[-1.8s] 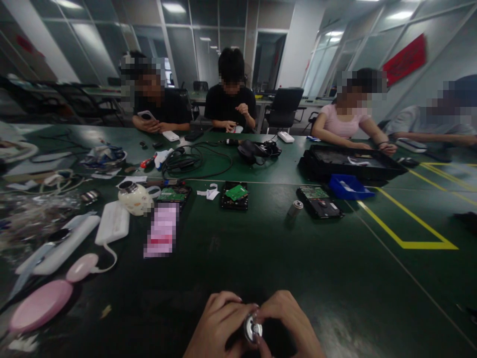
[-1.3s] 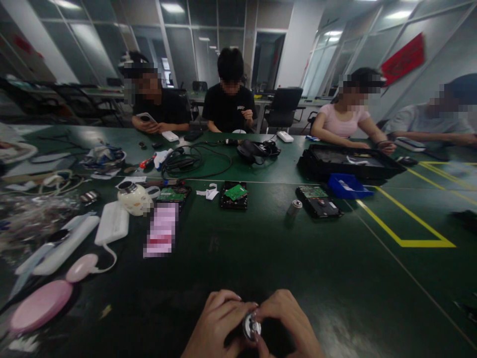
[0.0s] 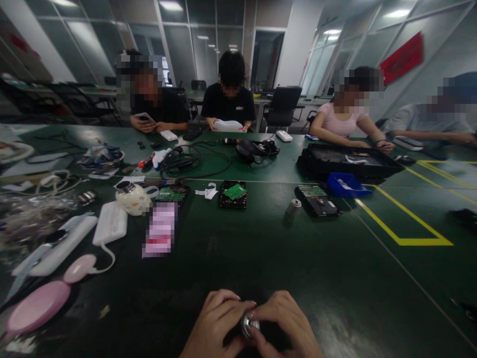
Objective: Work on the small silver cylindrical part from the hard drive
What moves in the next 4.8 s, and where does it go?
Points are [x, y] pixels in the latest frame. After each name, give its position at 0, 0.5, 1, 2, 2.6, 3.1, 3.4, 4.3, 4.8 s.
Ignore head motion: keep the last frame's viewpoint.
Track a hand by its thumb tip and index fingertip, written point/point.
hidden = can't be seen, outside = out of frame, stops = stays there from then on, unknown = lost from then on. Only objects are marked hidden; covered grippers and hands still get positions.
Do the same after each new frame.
left hand: [248, 328]/[257, 305] [248, 331]/[257, 308] [248, 329]/[258, 307] [249, 330]/[257, 308] [241, 330]/[256, 307] [242, 331]/[256, 307] [233, 329]/[254, 308] unknown
right hand: [257, 325]/[251, 322] [256, 325]/[255, 325] [249, 331]/[253, 326] [251, 335]/[255, 332] [265, 334]/[257, 320] [265, 329]/[259, 323] [261, 336]/[250, 315] unknown

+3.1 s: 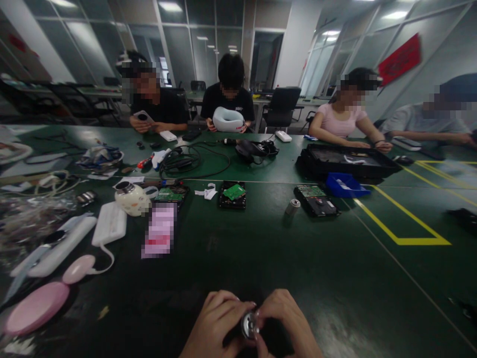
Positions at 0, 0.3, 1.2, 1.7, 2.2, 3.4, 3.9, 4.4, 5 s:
small silver cylindrical motor: [250, 326] [250, 326] hidden hidden [245, 311] [244, 333] [236, 323] [239, 328] [238, 333]
right hand: [264, 329]/[258, 322] [260, 336]/[249, 315] unknown

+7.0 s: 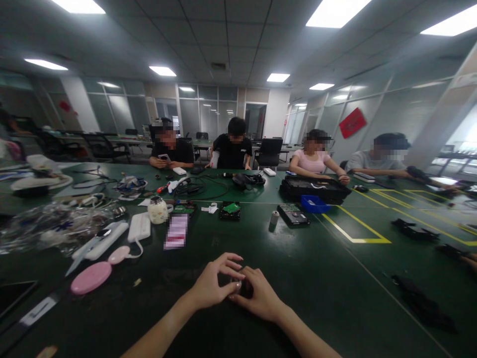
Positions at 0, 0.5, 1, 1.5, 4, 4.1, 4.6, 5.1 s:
left hand: [239, 284]/[245, 278] [237, 281]/[236, 279] [226, 262]/[225, 251] [228, 259]/[227, 257] [239, 282]/[234, 267] [240, 282]/[235, 267] [240, 279]/[238, 268] [235, 271]/[231, 266]
right hand: [232, 299]/[234, 283] [231, 298]/[233, 285] [231, 297]/[234, 284] [230, 298]/[233, 285] outside outside/[150, 348] [248, 255]/[242, 247] [231, 288]/[236, 280]

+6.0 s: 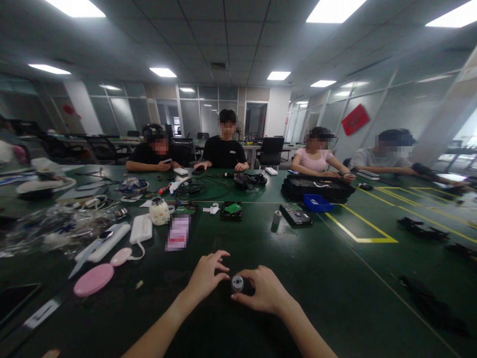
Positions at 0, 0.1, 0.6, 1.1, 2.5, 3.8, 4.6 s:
left hand: [227, 275]/[231, 257] [227, 273]/[231, 258] [240, 280]/[238, 271] [242, 283]/[240, 273] [242, 282]/[242, 264] [238, 277]/[241, 265] [240, 281]/[239, 277]
right hand: [233, 297]/[234, 284] [234, 298]/[235, 284] [234, 298]/[242, 291] stops

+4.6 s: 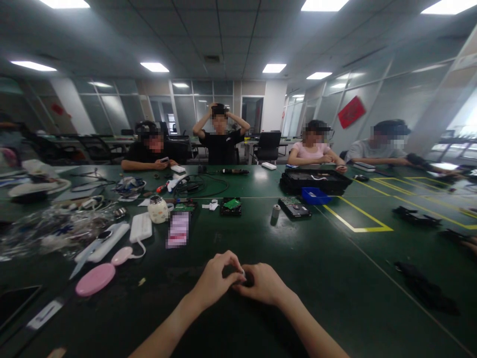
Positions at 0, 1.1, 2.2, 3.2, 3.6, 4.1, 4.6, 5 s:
left hand: [241, 273]/[241, 270] [224, 254]/[223, 247] [235, 267]/[239, 268] [231, 249]/[233, 255] [228, 271]/[240, 267] [243, 294]/[241, 279] [241, 287]/[243, 283] [242, 287]/[242, 284]
right hand: [237, 287]/[241, 283] [235, 287]/[239, 281] [236, 287]/[241, 283] [242, 275]/[237, 272] [240, 276]/[238, 273] [240, 274]/[239, 271] [243, 275]/[241, 272] [244, 276]/[242, 271]

